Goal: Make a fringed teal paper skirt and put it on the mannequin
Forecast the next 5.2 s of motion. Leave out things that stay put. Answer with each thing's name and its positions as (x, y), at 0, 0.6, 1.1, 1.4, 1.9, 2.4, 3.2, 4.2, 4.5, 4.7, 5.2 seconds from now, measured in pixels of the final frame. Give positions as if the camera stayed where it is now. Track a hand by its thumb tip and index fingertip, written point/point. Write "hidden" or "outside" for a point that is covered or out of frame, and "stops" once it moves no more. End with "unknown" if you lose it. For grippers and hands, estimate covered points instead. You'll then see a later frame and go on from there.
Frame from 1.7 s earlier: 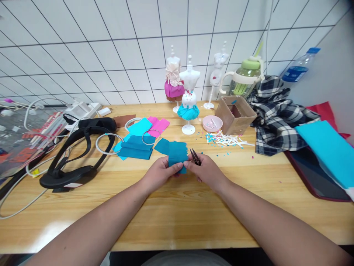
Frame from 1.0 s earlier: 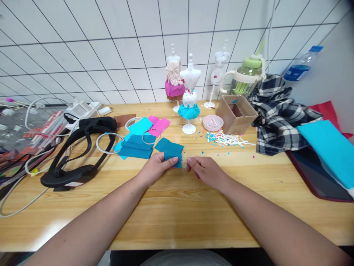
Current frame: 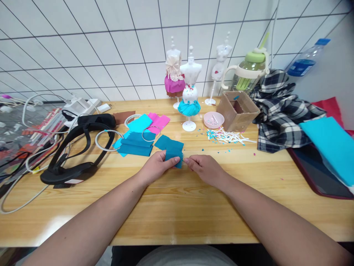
fringed teal paper piece: (174, 155) (175, 157) (176, 158) (176, 159) (176, 159) (175, 158) (175, 153) (175, 154) (175, 154) (174, 152) (154, 141)
black thread snips: (186, 160) (186, 161) (186, 160) (187, 160) (187, 159) (187, 158) (186, 159) (186, 159) (187, 158) (188, 154) (191, 174)
left hand: (181, 159)/(178, 164) (182, 161)/(179, 164) (183, 162)/(179, 167) (182, 163)/(180, 167) (181, 163)/(182, 163) (180, 162)/(180, 163) (181, 158)/(178, 156) (181, 160)/(179, 155) (181, 159)/(179, 155) (180, 158)/(179, 153) (162, 147)/(160, 138)
right hand: (184, 159)/(193, 171) (185, 158)/(191, 174) (185, 160)/(192, 175) (185, 161)/(192, 176) (185, 160)/(192, 175) (186, 158)/(191, 176) (185, 160)/(189, 169) (185, 160)/(192, 169) (186, 159)/(193, 169) (188, 156)/(191, 166) (184, 164)/(178, 166)

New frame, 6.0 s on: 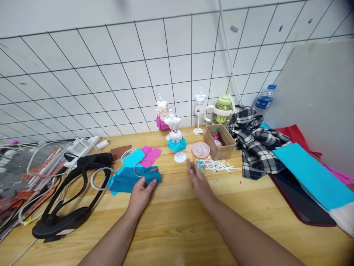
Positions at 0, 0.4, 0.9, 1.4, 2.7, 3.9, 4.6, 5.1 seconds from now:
fringed teal paper piece: (152, 176) (152, 184) (169, 213) (169, 202) (170, 214) stops
black thread snips: (193, 167) (208, 175) (193, 182) (196, 174) (174, 212) stops
thin white tape roll: (141, 169) (141, 169) (141, 169) (141, 169) (129, 163) (169, 186) (169, 201) (173, 198)
left hand: (158, 179)/(158, 173) (158, 187)/(159, 181) (167, 218)/(173, 218) (172, 207)/(170, 207) (133, 170)/(133, 165) (167, 203)/(177, 197) (168, 217)/(179, 211) (165, 214)/(175, 205)
right hand: (187, 171)/(183, 169) (199, 168)/(199, 170) (195, 186)/(191, 182) (194, 176)/(189, 177) (175, 215)/(169, 210) (173, 207)/(175, 186) (182, 193)/(177, 193) (187, 186)/(181, 186)

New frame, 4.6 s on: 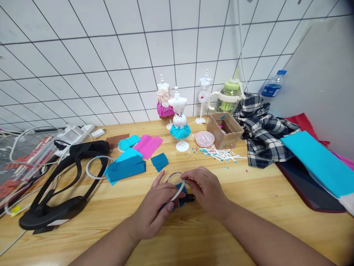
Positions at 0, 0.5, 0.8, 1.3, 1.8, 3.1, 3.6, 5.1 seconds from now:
thin white tape roll: (175, 187) (180, 184) (178, 178) (180, 181) (181, 183) (173, 184) (177, 185) (168, 185)
left hand: (174, 205)/(185, 199) (170, 202)/(180, 192) (168, 195)/(177, 188) (167, 197)/(178, 190) (169, 198)/(179, 196) (167, 200)/(172, 205) (163, 195)/(168, 203) (171, 203)/(176, 204)
right hand: (187, 180)/(182, 180) (192, 173)/(186, 173) (190, 177)/(186, 174) (192, 173)/(187, 172) (186, 175)/(184, 177) (184, 193)/(182, 197) (190, 179)/(190, 185) (178, 197)/(181, 182)

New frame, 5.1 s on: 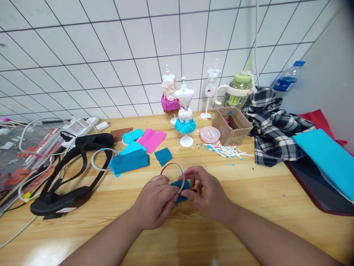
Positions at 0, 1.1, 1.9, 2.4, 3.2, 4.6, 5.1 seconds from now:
thin white tape roll: (173, 179) (172, 175) (155, 159) stops
left hand: (174, 197)/(179, 198) (173, 189)/(177, 189) (160, 166)/(162, 159) (180, 183)/(179, 186) (179, 185)/(188, 182) (176, 182)/(181, 186) (178, 185)/(179, 190)
right hand: (182, 192)/(185, 177) (190, 177)/(190, 179) (194, 176)/(195, 181) (193, 177)/(194, 181) (188, 181)/(186, 180) (184, 188)/(177, 184) (184, 187)/(182, 187)

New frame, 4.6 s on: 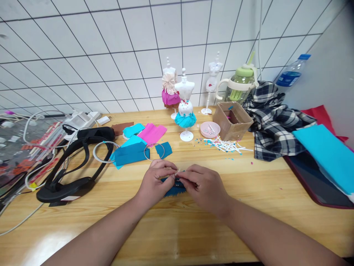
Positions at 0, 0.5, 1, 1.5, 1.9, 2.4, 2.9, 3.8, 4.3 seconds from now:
short strip of white tape: (178, 172) (179, 175) (178, 175) (178, 176) (179, 177) (181, 178) (184, 165) (177, 175) (179, 178)
left hand: (175, 174)/(179, 178) (177, 177)/(178, 182) (177, 175)/(178, 180) (176, 175)/(180, 179) (177, 177)/(177, 183) (181, 180)/(181, 184) (171, 171)/(169, 178) (175, 180)/(173, 185) (176, 179)/(173, 185)
right hand: (183, 179)/(176, 175) (183, 178)/(180, 179) (183, 180)/(176, 178) (182, 180)/(177, 177) (183, 179)/(181, 180) (184, 179)/(185, 180) (197, 160)/(199, 162) (193, 180)/(179, 176) (185, 179)/(184, 178)

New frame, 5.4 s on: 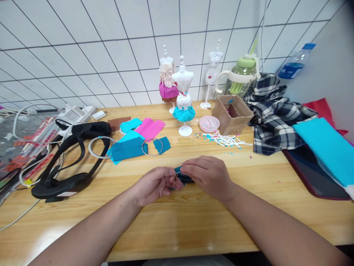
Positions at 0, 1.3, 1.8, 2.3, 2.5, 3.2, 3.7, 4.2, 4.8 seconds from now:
fringed teal paper piece: (181, 177) (181, 177) (181, 177) (181, 177) (181, 177) (181, 177) (181, 177) (173, 180) (179, 171)
black thread snips: (185, 179) (185, 179) (185, 179) (185, 179) (185, 179) (185, 179) (185, 179) (182, 176) (187, 153)
left hand: (175, 171)/(170, 180) (179, 175)/(180, 178) (179, 175)/(180, 177) (178, 175)/(178, 178) (178, 170)/(179, 169) (199, 169)/(198, 164) (185, 157)/(189, 155) (167, 182)/(166, 178) (176, 189)/(179, 179)
right hand: (186, 171)/(181, 172) (178, 177)/(178, 178) (181, 175)/(183, 175) (185, 172)/(182, 174) (190, 163)/(187, 164) (208, 148)/(206, 150) (203, 150)/(203, 150) (194, 172)/(196, 170) (191, 159)/(190, 159)

